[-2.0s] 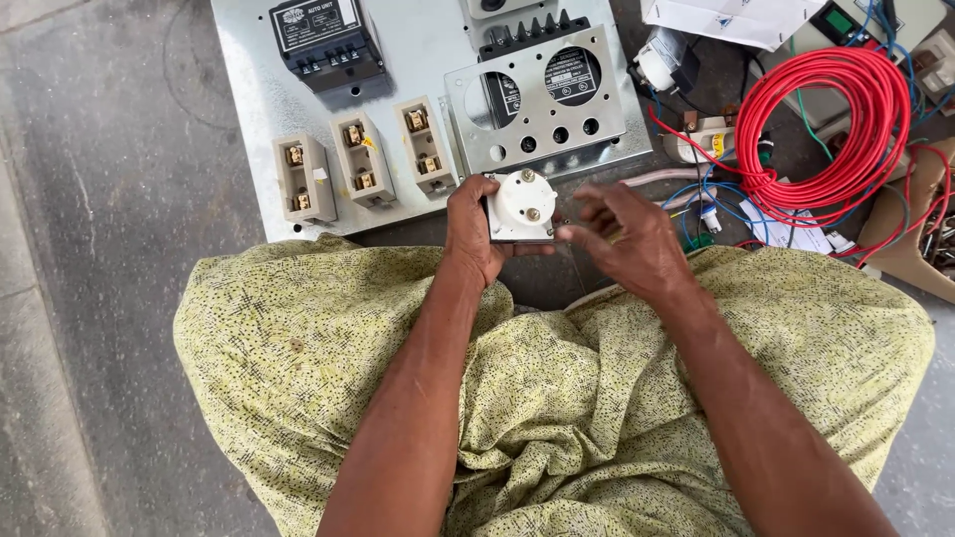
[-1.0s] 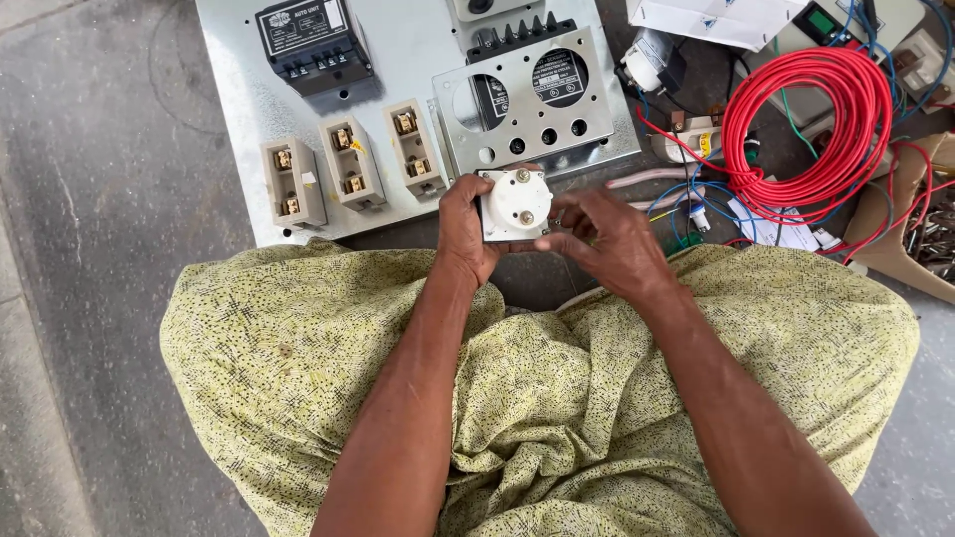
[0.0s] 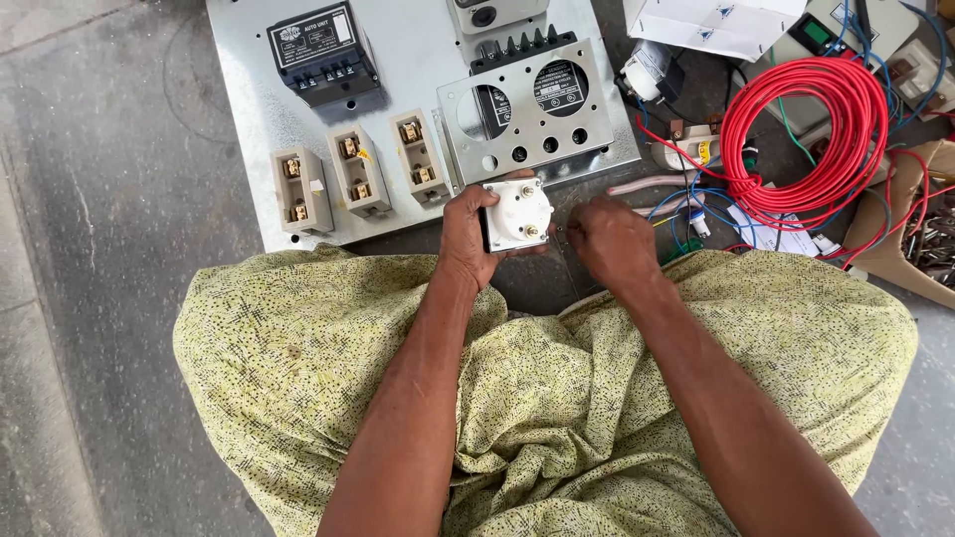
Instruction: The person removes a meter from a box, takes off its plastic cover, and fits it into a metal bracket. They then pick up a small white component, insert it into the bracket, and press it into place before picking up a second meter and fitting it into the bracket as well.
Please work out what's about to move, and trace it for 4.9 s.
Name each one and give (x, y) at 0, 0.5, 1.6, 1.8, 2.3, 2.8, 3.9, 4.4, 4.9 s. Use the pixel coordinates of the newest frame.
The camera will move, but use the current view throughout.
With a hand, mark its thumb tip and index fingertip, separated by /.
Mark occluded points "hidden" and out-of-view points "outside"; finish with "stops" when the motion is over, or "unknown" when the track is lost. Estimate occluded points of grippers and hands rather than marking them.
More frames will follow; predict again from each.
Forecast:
square analog ammeter with white round back: (516, 213) (534, 225) (537, 237) (538, 237) (540, 226) (556, 234) (568, 229) (577, 237) (582, 224)
left hand: (493, 194)/(534, 173) (519, 208)/(548, 192) (546, 231)/(556, 193) (548, 232)/(551, 190) (556, 246)/(543, 181) (562, 276)/(561, 197) (562, 277)/(550, 195) (575, 287)/(562, 202) (581, 277)/(563, 177)
right hand: (572, 232)/(575, 227) (582, 201)/(578, 214) (549, 218)/(555, 213) (548, 220)/(552, 212) (557, 228)/(556, 219) (588, 256)/(579, 245) (602, 198)/(598, 200) (579, 243)/(596, 211) (608, 223)/(604, 205)

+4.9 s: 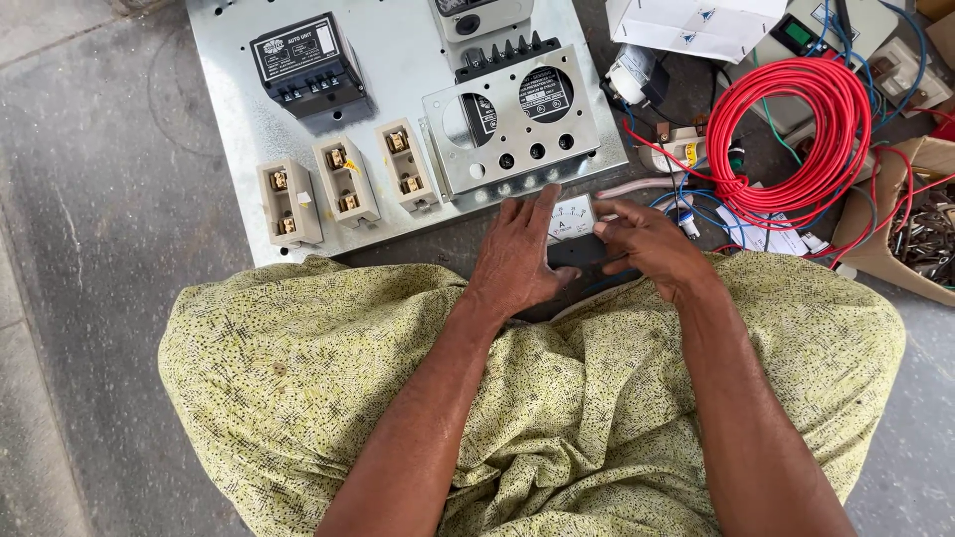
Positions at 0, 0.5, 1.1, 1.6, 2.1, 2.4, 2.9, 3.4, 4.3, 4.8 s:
square analog ammeter with white round back: (571, 230) (577, 222) (638, 175) (658, 162) (648, 169) (613, 173) (585, 173) (579, 176) (550, 183) (540, 188)
metal bracket with round cutouts: (516, 121) (516, 121) (523, 119) (530, 126) (514, 200) (518, 208) (527, 212) (535, 210) (549, 221) (552, 237)
left hand: (572, 283)/(551, 184) (558, 270)/(560, 171) (541, 189)/(520, 83) (517, 203)/(532, 71) (537, 275)/(518, 146) (550, 278)/(523, 150) (558, 289)/(542, 158) (551, 293)/(553, 166) (590, 286)/(547, 143) (582, 256)/(511, 128)
right hand: (598, 228)/(594, 210) (562, 262)/(600, 199) (678, 169)/(615, 164) (706, 163)/(638, 140) (698, 173)/(634, 148) (615, 195)/(645, 143) (556, 208)/(626, 134) (627, 179)/(638, 156) (616, 198)/(633, 156) (658, 181)/(639, 134)

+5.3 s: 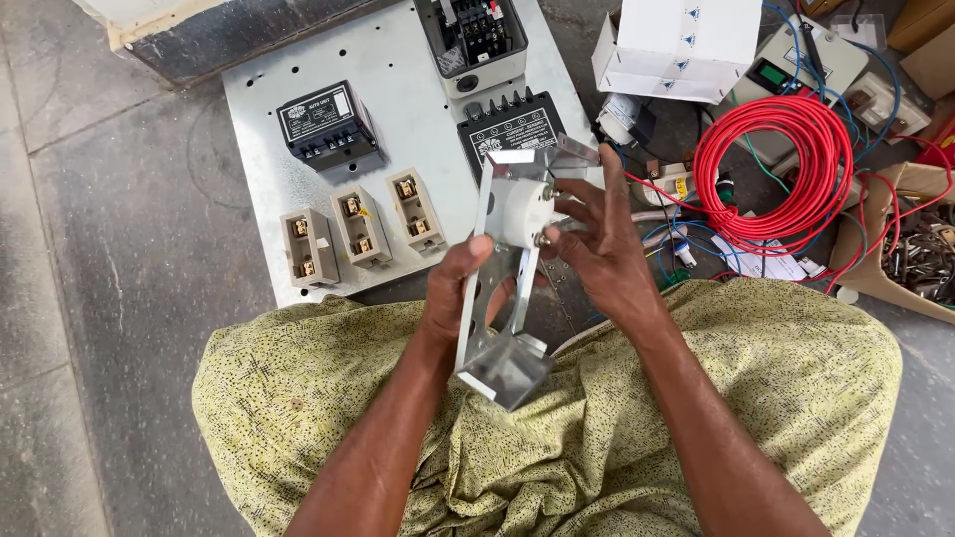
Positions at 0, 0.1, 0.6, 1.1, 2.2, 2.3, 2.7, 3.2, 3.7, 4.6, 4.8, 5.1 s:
square analog ammeter with white round back: (516, 210) (514, 193) (417, 151) (450, 174) (495, 188) (501, 188) (501, 190) (494, 189) (478, 183) (490, 190) (497, 191) (498, 191)
metal bracket with round cutouts: (506, 270) (500, 252) (423, 196) (444, 222) (480, 232) (485, 231) (485, 234) (479, 232) (466, 227) (471, 234) (478, 233) (479, 234)
left hand: (484, 246)/(533, 223) (476, 226)/(521, 193) (362, 187)/(427, 142) (377, 198)/(461, 158) (427, 200)/(480, 182) (430, 199)/(475, 187) (432, 198)/(489, 186) (421, 199)/(486, 175) (404, 196)/(480, 169) (416, 201)/(474, 183) (422, 200)/(477, 184) (424, 200)/(479, 184)
right hand: (551, 230)/(611, 146) (545, 216)/(606, 130) (509, 309)/(506, 289) (562, 272)/(562, 266) (554, 229)/(553, 217) (541, 228)/(540, 215) (527, 225)/(533, 217) (547, 218)/(547, 209) (562, 279)/(559, 270) (528, 235)/(530, 222) stops

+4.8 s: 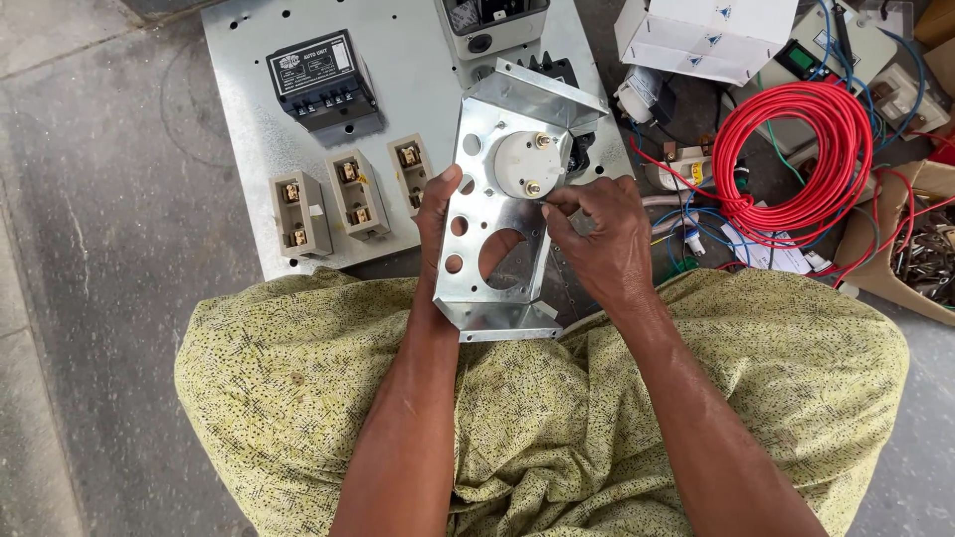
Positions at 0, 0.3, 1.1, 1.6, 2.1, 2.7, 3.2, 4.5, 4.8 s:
square analog ammeter with white round back: (527, 164) (528, 165) (533, 165) (539, 167) (539, 169) (541, 174) (539, 170) (543, 174) (548, 178)
left hand: (447, 170)/(503, 156) (450, 170)/(505, 156) (453, 170)/(508, 159) (458, 171)/(518, 158) (459, 170)/(521, 157) (472, 173)/(522, 164) (462, 174)/(515, 159) (470, 176)/(517, 164) (474, 176)/(519, 167)
right hand: (551, 213)/(555, 201) (547, 210)/(557, 201) (551, 212)/(563, 202) (536, 218)/(583, 173) (540, 221)/(584, 154) (542, 225)/(581, 159) (552, 222)/(585, 184) (555, 233)/(572, 221) (555, 219)/(565, 217)

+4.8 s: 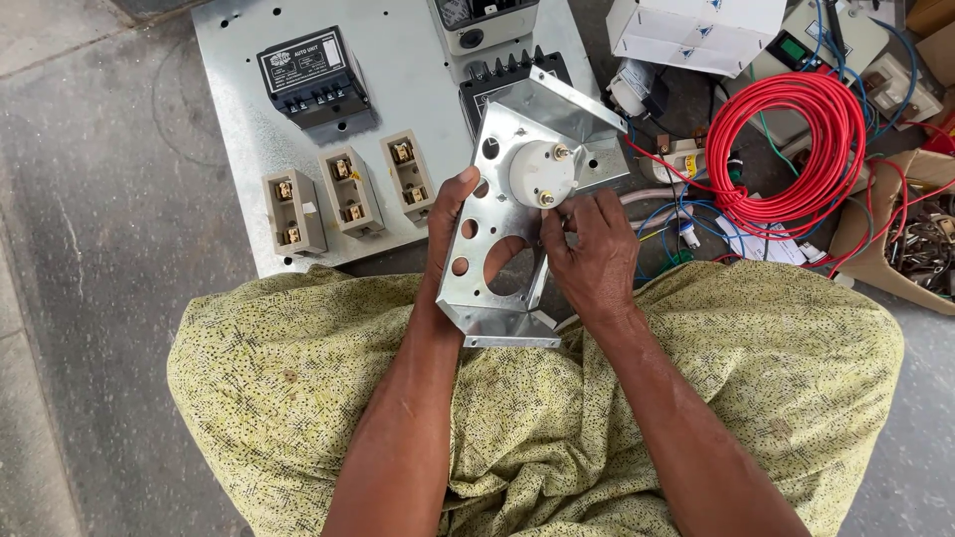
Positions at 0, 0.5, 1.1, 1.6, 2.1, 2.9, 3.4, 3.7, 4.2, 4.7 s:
square analog ammeter with white round back: (542, 173) (540, 176) (482, 146) (489, 155) (520, 168) (476, 133) (501, 173) (496, 169) (470, 159) (447, 151)
metal bracket with round cutouts: (512, 216) (512, 217) (470, 194) (471, 201) (492, 214) (484, 183) (494, 216) (492, 214) (465, 206) (443, 198)
left hand: (467, 172)/(513, 163) (469, 170)/(513, 165) (416, 156)/(473, 131) (434, 161)/(482, 141) (440, 176)/(475, 167) (436, 166)/(437, 154) (471, 187)/(472, 172) (465, 185)/(463, 166) (439, 174)/(438, 147) (417, 167)/(413, 133)
right hand: (550, 215)/(560, 212) (550, 220)/(557, 211) (580, 249)/(576, 241) (561, 282)/(566, 278) (564, 282)/(566, 273) (574, 270)/(573, 255) (586, 277)/(568, 269) (585, 275)/(561, 265) (574, 264)/(567, 258) (578, 260)/(580, 251)

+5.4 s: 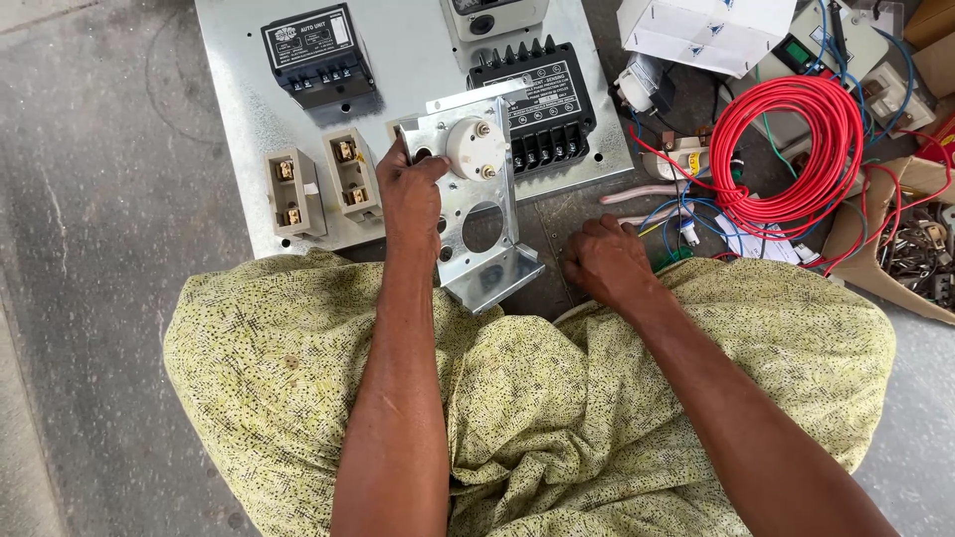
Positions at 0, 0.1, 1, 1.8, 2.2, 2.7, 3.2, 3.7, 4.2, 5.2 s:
square analog ammeter with white round back: (476, 148) (478, 150) (522, 169) (529, 171) (530, 173) (536, 176) (470, 139) (489, 149) (528, 165) (526, 173)
metal bracket with round cutouts: (469, 195) (471, 196) (518, 213) (531, 221) (531, 222) (532, 224) (464, 189) (483, 197) (520, 210) (523, 220)
left hand: (445, 162)/(439, 132) (448, 163)/(444, 135) (495, 179)/(496, 150) (510, 188)/(516, 160) (511, 190)/(518, 160) (512, 192)/(515, 161) (443, 158)/(431, 124) (457, 165)/(453, 141) (489, 176)/(483, 149) (494, 182)/(495, 152)
right hand: (572, 265)/(577, 259) (572, 264)/(577, 260) (522, 152)/(522, 138) (519, 151)/(525, 141) (526, 153)/(529, 146) (536, 154)/(539, 147) (581, 237)/(573, 227) (560, 236)/(563, 236) (514, 146)/(518, 134) (509, 151)/(514, 137)

